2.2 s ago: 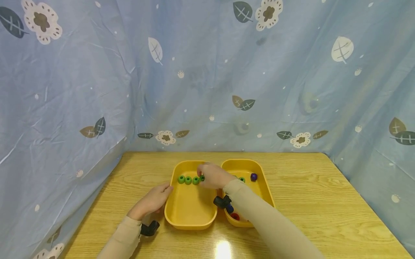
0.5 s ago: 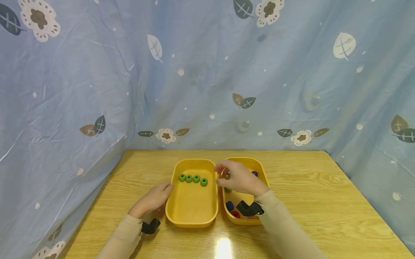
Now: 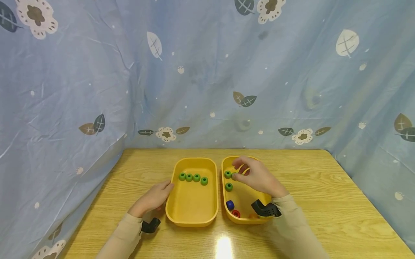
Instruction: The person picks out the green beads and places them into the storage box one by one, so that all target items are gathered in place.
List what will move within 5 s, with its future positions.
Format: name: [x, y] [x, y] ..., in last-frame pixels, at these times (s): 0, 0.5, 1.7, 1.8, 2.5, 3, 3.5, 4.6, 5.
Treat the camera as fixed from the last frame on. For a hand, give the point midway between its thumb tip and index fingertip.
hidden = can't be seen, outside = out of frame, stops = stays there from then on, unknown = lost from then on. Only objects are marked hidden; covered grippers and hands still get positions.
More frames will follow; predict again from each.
green bead: [229, 187] [229, 187] [229, 187] [230, 187] [234, 185] [229, 185] [218, 184] [188, 183] [184, 190]
right hand: [233, 173] [230, 182] [226, 191] [227, 193] [231, 192] [227, 189] [217, 188] [185, 188] [181, 194]

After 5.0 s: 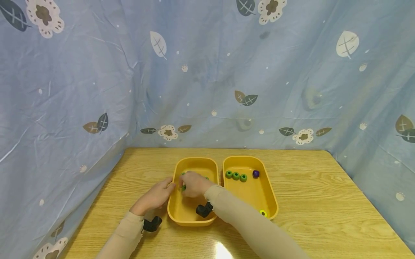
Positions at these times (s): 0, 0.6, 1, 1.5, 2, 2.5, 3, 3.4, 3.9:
right hand: [181, 192] [181, 191] [184, 184] [198, 182] [216, 177] [234, 172] [239, 172] [238, 174] [240, 183]

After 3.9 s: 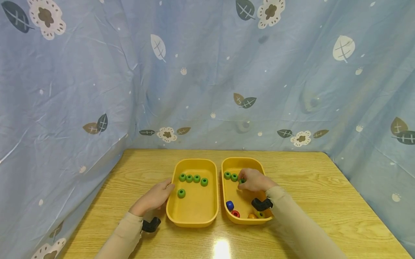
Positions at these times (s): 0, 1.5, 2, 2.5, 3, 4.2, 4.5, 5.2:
green bead: [243, 181] [232, 189] [212, 195] [201, 195] [194, 192] [191, 196] stops
right hand: [240, 185] [231, 193] [210, 199] [199, 198] [192, 197] [194, 191] [198, 190] [210, 190]

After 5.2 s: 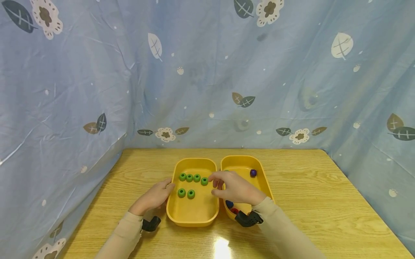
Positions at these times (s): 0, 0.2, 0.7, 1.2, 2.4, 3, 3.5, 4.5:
green bead: [234, 176] [234, 176] [234, 176] [234, 176] [234, 176] [234, 180] [236, 181] [227, 180]
right hand: [210, 189] [214, 187] [229, 181] [240, 176] [231, 177] [234, 184] [235, 186] [226, 184]

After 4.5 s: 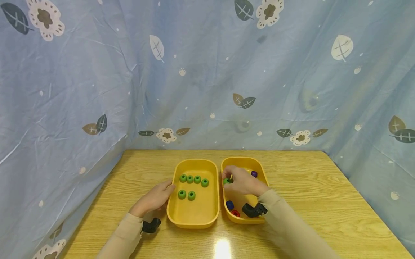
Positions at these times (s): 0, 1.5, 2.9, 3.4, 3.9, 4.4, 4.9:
green bead: [227, 181] [197, 195] stops
right hand: [226, 185] [194, 201] [198, 192] [212, 190] [229, 180] [235, 181] [233, 178]

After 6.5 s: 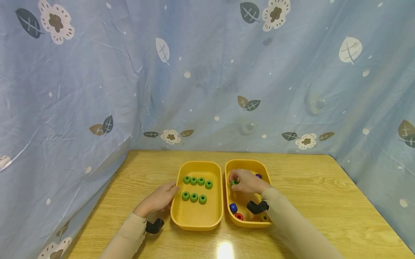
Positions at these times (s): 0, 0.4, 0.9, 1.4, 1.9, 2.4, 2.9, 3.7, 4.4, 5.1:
green bead: [234, 182] [233, 182] [226, 183] [220, 187] [215, 189] [211, 190] [198, 200] [198, 210] stops
right hand: [232, 187] [231, 186] [225, 187] [217, 191] [212, 192] [209, 194] [197, 205] [197, 214] [206, 197] [234, 168]

